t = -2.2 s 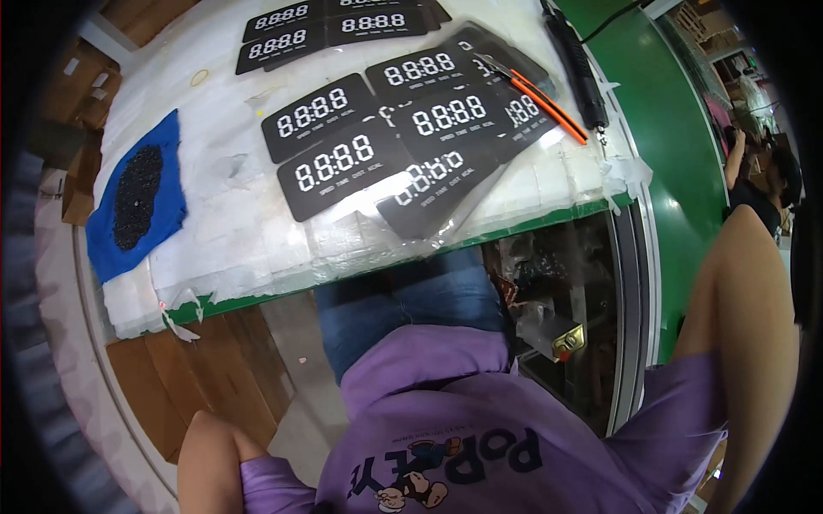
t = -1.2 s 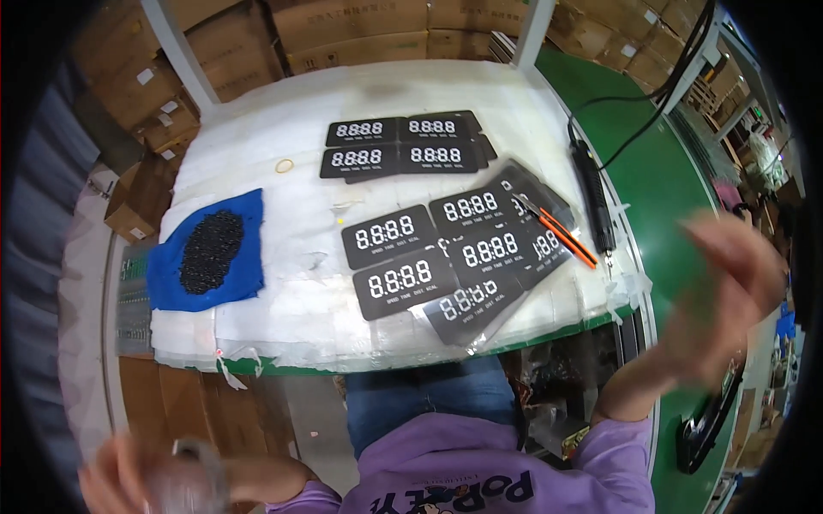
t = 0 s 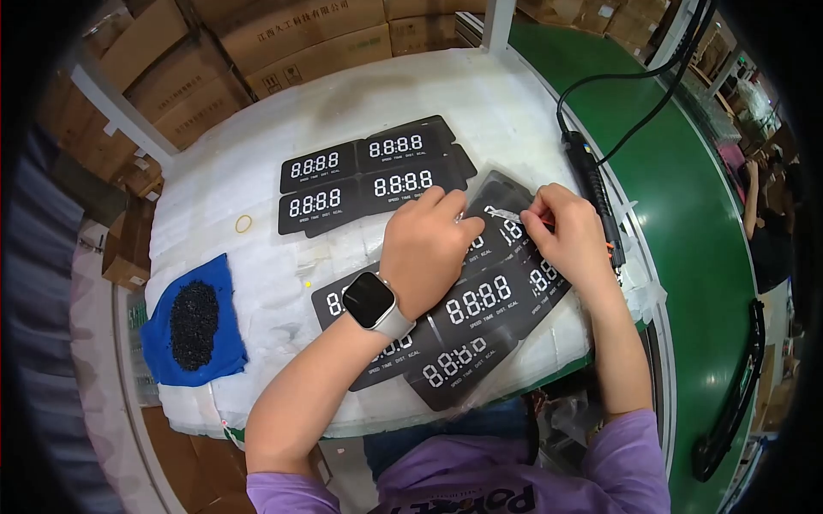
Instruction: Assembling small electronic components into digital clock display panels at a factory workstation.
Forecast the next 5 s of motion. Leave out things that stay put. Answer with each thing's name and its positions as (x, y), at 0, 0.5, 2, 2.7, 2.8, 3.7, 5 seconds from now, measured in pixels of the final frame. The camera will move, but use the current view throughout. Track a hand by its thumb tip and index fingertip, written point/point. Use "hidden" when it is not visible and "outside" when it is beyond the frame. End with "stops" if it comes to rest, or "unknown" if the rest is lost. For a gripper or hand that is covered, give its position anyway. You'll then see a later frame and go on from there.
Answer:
orange utility knife: (554, 227) (551, 229) (561, 234) (597, 161) (592, 163) (528, 256) (523, 257)
sheet of four black display panels: (422, 284) (423, 290) (422, 289) (471, 196) (467, 190) (372, 174) (372, 174)
bunch of clear protective film: hidden hidden hidden (278, 301) (264, 296) hidden (418, 314)
left hand: (469, 233)/(474, 224) (481, 233)/(468, 229) (477, 217)/(475, 213) (291, 231)/(292, 226) (245, 219)/(246, 222) (439, 277)/(435, 275) (413, 298)/(416, 293)
right hand: (528, 215)/(542, 217) (526, 217)/(538, 219) (522, 221)/(535, 214) (557, 147)/(552, 157) (561, 135)/(555, 146) (498, 243)/(513, 245) (496, 251)/(517, 250)

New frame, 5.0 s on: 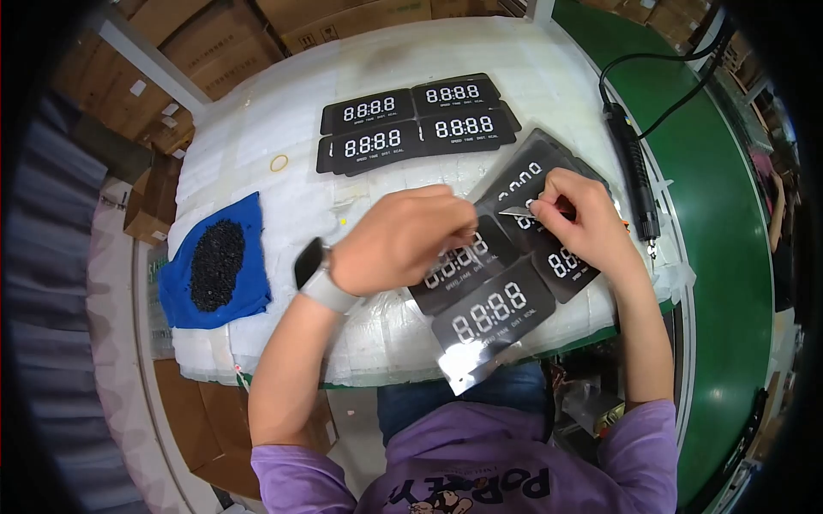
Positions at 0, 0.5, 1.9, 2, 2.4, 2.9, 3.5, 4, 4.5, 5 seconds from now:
orange utility knife: (563, 216) (588, 200) (580, 269) (579, 270) (580, 273) (575, 275) (585, 218) (603, 231) (610, 238) (606, 238)
sheet of four black display panels: (512, 253) (513, 234) (510, 241) (511, 239) (512, 239) (503, 241) (460, 227) (456, 232) (459, 226) (460, 224)
bunch of clear protective film: (457, 260) (322, 211) hidden hidden (503, 277) (463, 291) (341, 284) (398, 282) (448, 281) (488, 279)
left hand: (453, 242)/(457, 237) (328, 167)/(316, 158) (497, 262)/(498, 256) (503, 261)/(506, 253) (502, 258)/(508, 248) (456, 280)/(469, 269) (344, 252)/(369, 230) (542, 227)/(541, 215) (549, 219)/(553, 212) (489, 269)/(488, 258)
right hand: (537, 207)/(558, 209) (560, 186)/(570, 190) (549, 252)/(566, 256) (548, 256)/(566, 260) (543, 267)/(546, 251) (542, 264)/(535, 243) (558, 204)/(560, 182) (577, 209)/(590, 214) (573, 224)/(582, 221) (573, 229)/(560, 205)

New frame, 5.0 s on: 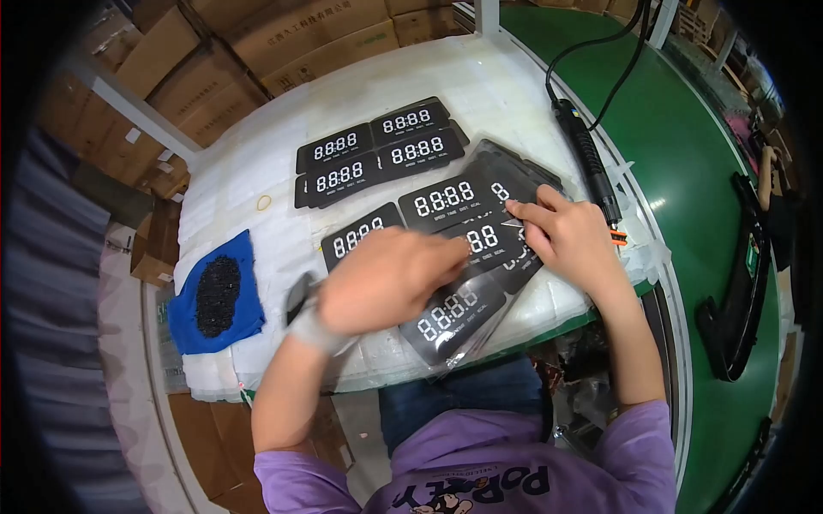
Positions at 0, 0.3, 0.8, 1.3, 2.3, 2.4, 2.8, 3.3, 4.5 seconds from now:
orange utility knife: (566, 230) (572, 208) (552, 194) (550, 193) (543, 187) (536, 186) (447, 171) (412, 85) (512, 227)
sheet of four black display panels: (411, 238) (417, 240) (418, 239) (420, 240) (342, 230) (355, 232) (374, 242) (387, 169) (364, 158)
bunch of clear protective film: (445, 284) (287, 224) hidden hidden (275, 231) (285, 224) (305, 236) (214, 246) hidden
left hand: (445, 275)/(442, 265) (313, 213)/(285, 214) (458, 184)/(464, 170) (483, 192)/(485, 182) (267, 188)/(267, 187) (290, 186)/(282, 182) (331, 208)/(305, 199) (179, 217)/(179, 213) (435, 252)/(428, 243)
right hand: (531, 227)/(515, 206) (534, 197)/(520, 188) (517, 175)/(526, 176) (514, 188)/(522, 184) (505, 179)/(499, 165) (496, 166)/(495, 152) (390, 187)/(395, 171) (389, 115)/(393, 103) (476, 221)/(491, 219)

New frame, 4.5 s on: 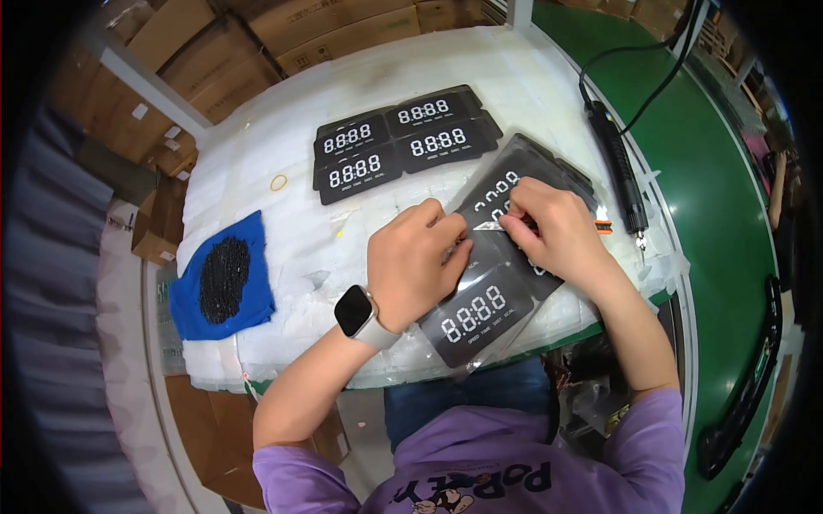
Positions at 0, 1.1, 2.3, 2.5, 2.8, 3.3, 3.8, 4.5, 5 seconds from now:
orange utility knife: (544, 226) (536, 213) (562, 267) (560, 267) (559, 260) (504, 250) (583, 227) (648, 197) (573, 221)
sheet of four black display panels: (495, 261) (484, 238) (481, 248) (479, 248) (484, 238) (417, 243) (428, 249) (434, 250) (403, 271)
bunch of clear protective film: hidden (318, 252) (461, 283) (484, 288) (395, 314) (202, 266) (481, 271) (503, 263) (488, 280)
left hand: (464, 245)/(458, 236) (327, 256)/(320, 249) (487, 265)/(489, 254) (477, 266)/(478, 257) (378, 305)/(379, 294) (171, 215)/(159, 246) (468, 215)/(485, 197) (499, 229)/(492, 220) (476, 254)/(474, 246)
right hand: (508, 217)/(524, 216) (505, 207)/(525, 205) (522, 261)/(538, 263) (518, 261)/(515, 246) (522, 256)/(511, 241) (457, 254)/(444, 243) (551, 210)/(562, 210) (655, 139)/(642, 152) (535, 204)/(551, 210)

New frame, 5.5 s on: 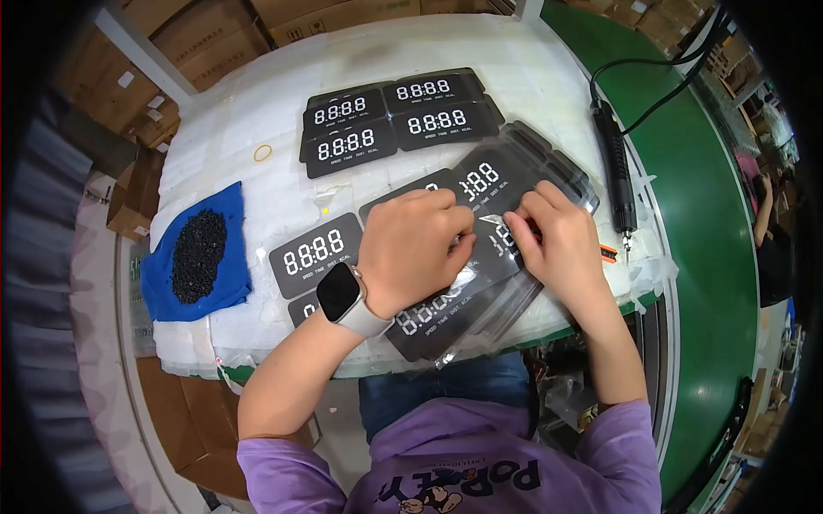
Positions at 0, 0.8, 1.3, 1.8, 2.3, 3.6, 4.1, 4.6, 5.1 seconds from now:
orange utility knife: (549, 236) (553, 236) (550, 234) (551, 235) (554, 237) (555, 239) (546, 241) (540, 213) (524, 239)
sheet of four black display panels: (378, 261) (383, 261) (380, 257) (378, 257) (378, 257) (378, 256) (373, 259) (324, 289) (372, 287)
bunch of clear protective film: (463, 271) (465, 271) (469, 269) (465, 273) (467, 273) (467, 274) (463, 277) (390, 292) (437, 306)
left hand: (467, 237)/(455, 237) (473, 232)/(480, 222) (473, 233)/(478, 225) (472, 230)/(475, 223) (470, 230)/(476, 224) (471, 232)/(475, 224) (455, 235)/(460, 227) (372, 274)/(371, 272) (432, 270)/(440, 266)
right hand: (512, 215)/(528, 220) (503, 235)/(512, 230) (505, 238)/(505, 223) (503, 236)/(503, 225) (500, 237)/(506, 230) (501, 238)/(508, 229) (497, 241)/(491, 227) (503, 202)/(504, 194) (472, 236)/(483, 245)

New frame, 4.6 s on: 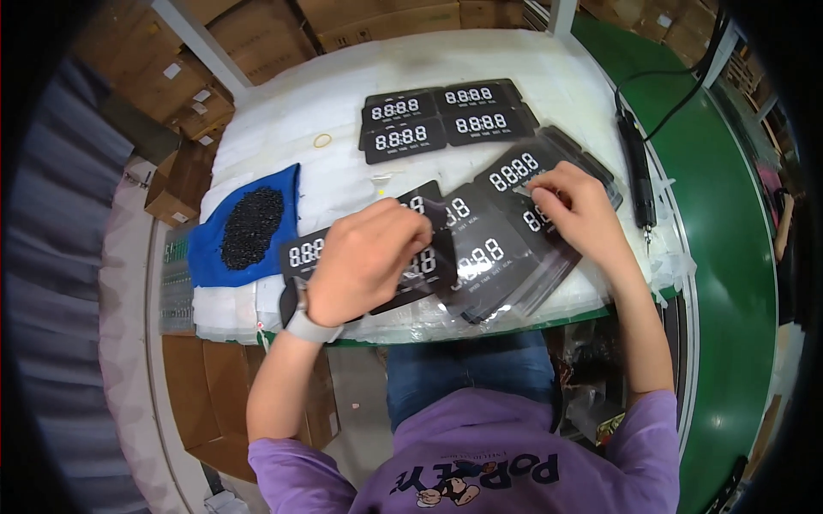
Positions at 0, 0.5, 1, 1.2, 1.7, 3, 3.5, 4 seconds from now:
orange utility knife: (566, 206) (551, 226) (600, 223) (599, 209) (579, 192) (572, 200) (590, 182) (609, 139)
sheet of four black display panels: (374, 257) (416, 262) (466, 235) (449, 239) (447, 243) (439, 245) (422, 243) (484, 156)
bunch of clear protective film: (433, 263) (474, 279) (302, 243) (362, 166) hidden hidden (455, 212) (336, 208)
left hand: (418, 248)/(418, 243) (471, 247)/(479, 241) (309, 223)/(292, 221) (353, 184)/(350, 167) (514, 201)/(504, 192) (494, 186)/(495, 182) (434, 206)/(446, 203) (308, 170)/(315, 190)
right hand: (533, 194)/(535, 188) (506, 221)/(516, 231) (560, 216)/(569, 224) (568, 175)/(581, 202) (543, 168)/(557, 172) (537, 198)/(525, 180) (549, 155)/(547, 162) (558, 130)/(584, 138)

